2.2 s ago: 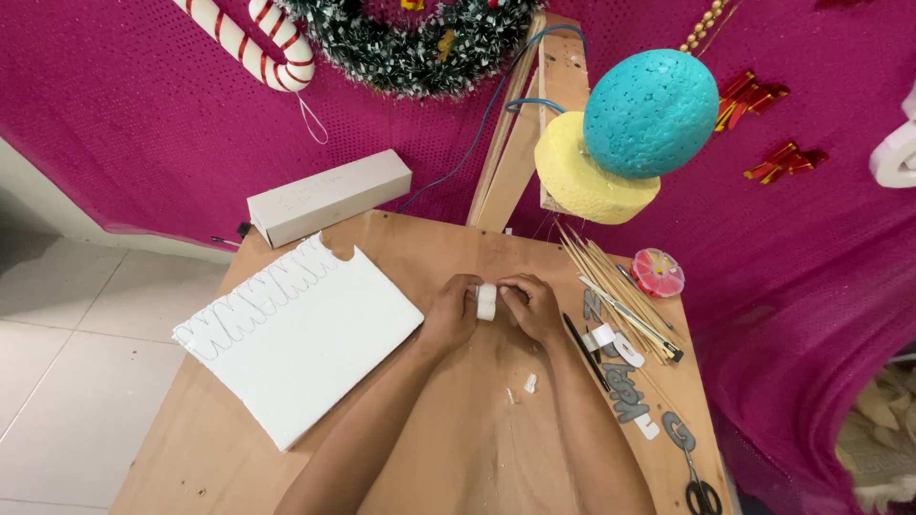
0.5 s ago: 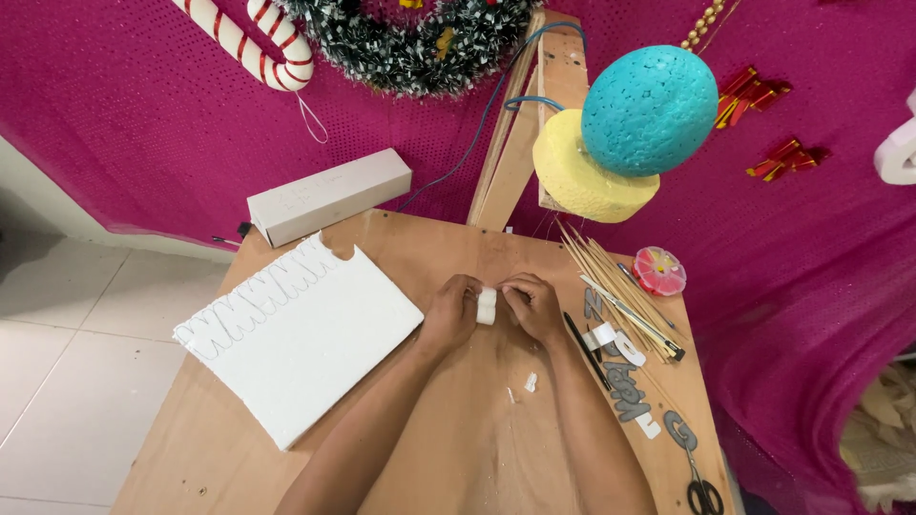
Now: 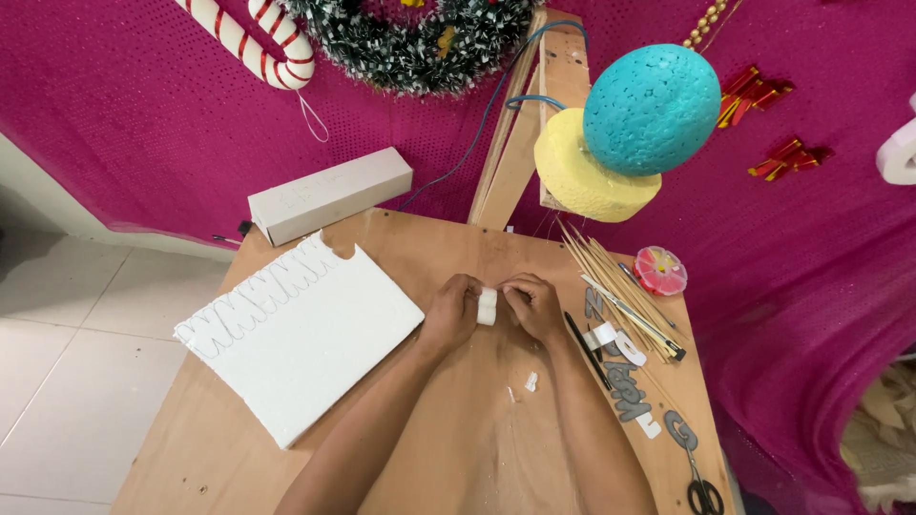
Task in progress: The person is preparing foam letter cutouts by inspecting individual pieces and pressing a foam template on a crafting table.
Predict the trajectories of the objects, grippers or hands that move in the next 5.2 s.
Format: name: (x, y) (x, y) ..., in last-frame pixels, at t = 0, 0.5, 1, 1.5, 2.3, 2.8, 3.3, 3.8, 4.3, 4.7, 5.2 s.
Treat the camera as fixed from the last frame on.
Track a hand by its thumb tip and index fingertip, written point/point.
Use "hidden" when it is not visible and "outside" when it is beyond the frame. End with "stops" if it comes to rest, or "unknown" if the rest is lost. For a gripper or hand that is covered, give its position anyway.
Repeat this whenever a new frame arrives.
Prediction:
white foam letter S: (487, 306) (487, 308) (488, 309) (486, 312) (486, 314) (487, 316) (486, 318) (487, 320) (488, 323) stops
left hand: (470, 295)/(477, 292) (470, 296)/(476, 292) (470, 296)/(477, 294) (469, 295)/(476, 295) (468, 297)/(474, 298) (469, 298)/(474, 299) (471, 302)/(474, 300) (475, 310)/(475, 302) (476, 313)/(475, 305) stops
right hand: (504, 288)/(497, 289) (504, 288)/(497, 289) (505, 289)/(497, 292) (505, 291)/(498, 295) (505, 294)/(496, 297) (504, 294)/(495, 300) (504, 296)/(496, 302) (504, 299)/(498, 309) (505, 302)/(499, 313) stops

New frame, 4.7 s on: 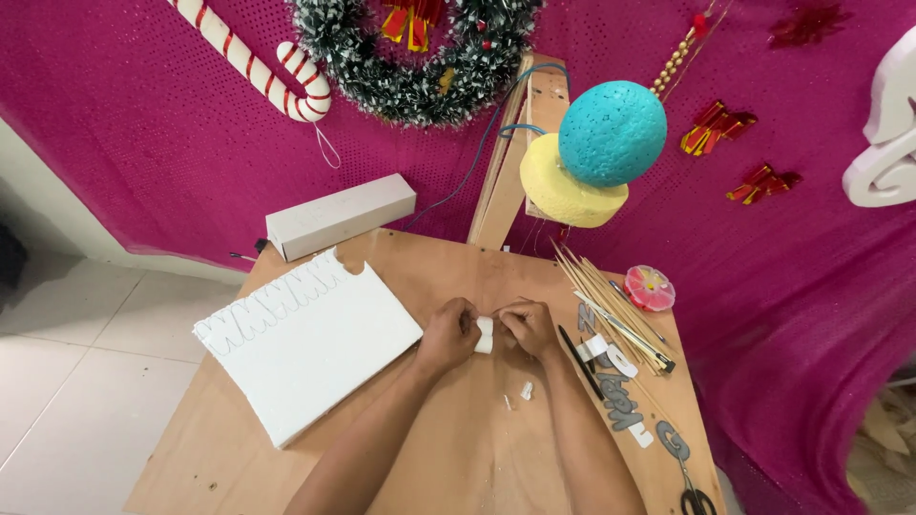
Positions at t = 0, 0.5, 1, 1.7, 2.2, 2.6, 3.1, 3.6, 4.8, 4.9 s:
white foam letter S: (484, 335) (485, 337) (485, 340) (484, 348) (489, 347) (493, 353) (476, 360) (268, 249) (307, 280) (307, 280)
left hand: (471, 326)/(472, 318) (473, 329)/(473, 320) (473, 333)/(473, 324) (474, 335)/(472, 325) (475, 368)/(478, 352) (475, 365)/(483, 348) (469, 370)/(474, 348) (280, 259)/(263, 237) (354, 307)/(349, 291) (353, 316)/(347, 293)
right hand: (500, 313)/(497, 327) (501, 316)/(496, 328) (500, 320)/(493, 328) (506, 321)/(494, 326) (483, 358)/(491, 329) (491, 367)/(491, 335) (529, 341)/(501, 335) (536, 328)/(510, 337) stops

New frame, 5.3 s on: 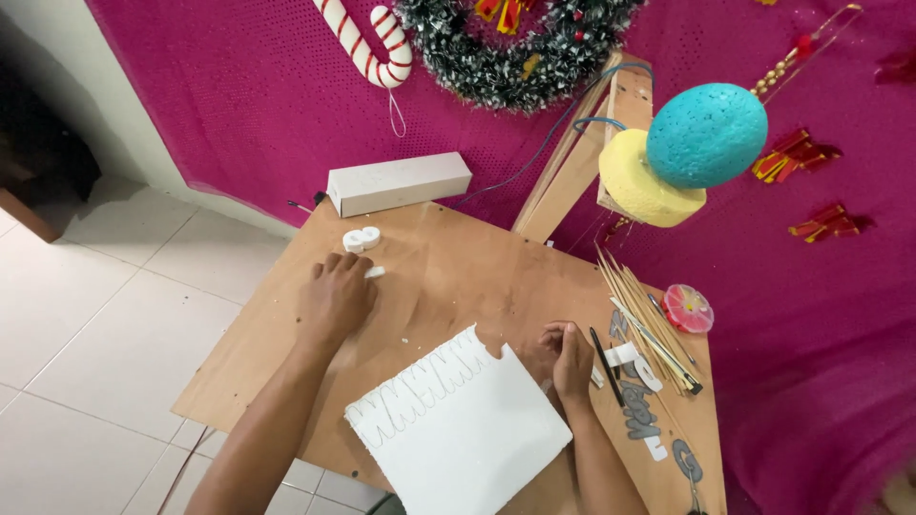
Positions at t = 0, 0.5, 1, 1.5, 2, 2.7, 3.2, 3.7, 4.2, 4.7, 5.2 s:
white foam sheet with traced letters: (458, 425) (458, 425) (458, 425) (458, 425) (458, 425) (426, 409) (455, 368) (471, 353) (475, 349) (479, 347) (480, 341)
left hand: (367, 285)/(368, 270) (405, 321)/(412, 310) (405, 320)/(413, 311) (405, 317)/(412, 308) (400, 316)/(412, 312) (372, 439)/(333, 366) (432, 332)/(415, 283) (456, 353)/(456, 300) (435, 351)/(443, 307) (447, 474)/(502, 437) (418, 430)/(461, 350)
right hand: (573, 324)/(543, 330) (564, 364)/(546, 365) (576, 340)/(579, 333) (602, 331)/(593, 314) (612, 382)/(596, 366) (521, 410)/(514, 385) (534, 385)/(539, 392) (545, 359)/(551, 351) (530, 379)/(537, 361) (535, 378)/(541, 348) (534, 374)/(540, 345)

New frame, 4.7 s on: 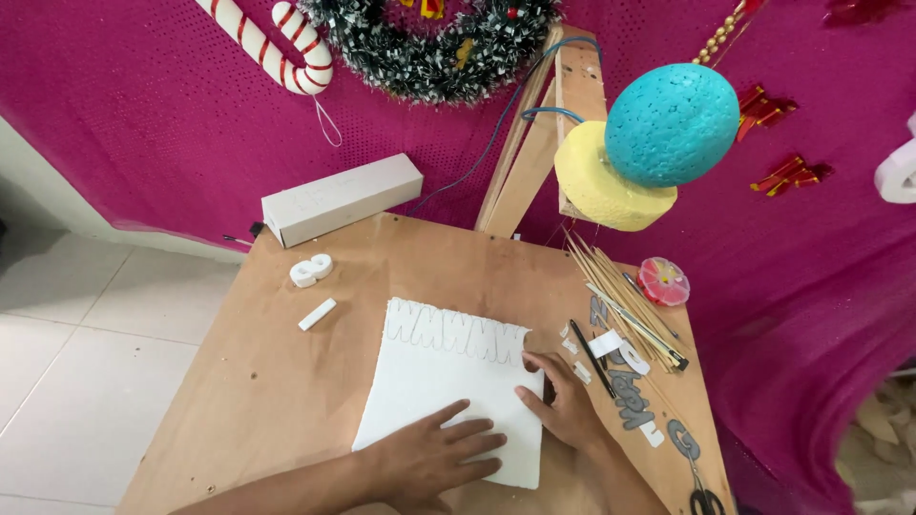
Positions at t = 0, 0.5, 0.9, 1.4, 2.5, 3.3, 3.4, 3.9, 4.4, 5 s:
left hand: (444, 513)/(495, 463) (404, 477)/(438, 376) (414, 374)/(398, 307) (410, 374)/(396, 312) (402, 365)/(380, 309) stops
right hand: (520, 389)/(522, 355) (519, 385)/(521, 352) (518, 384)/(517, 350) (515, 377)/(513, 345) (507, 402)/(513, 347) (477, 481)/(474, 414) (477, 480)/(472, 414) (479, 478)/(473, 412) stops

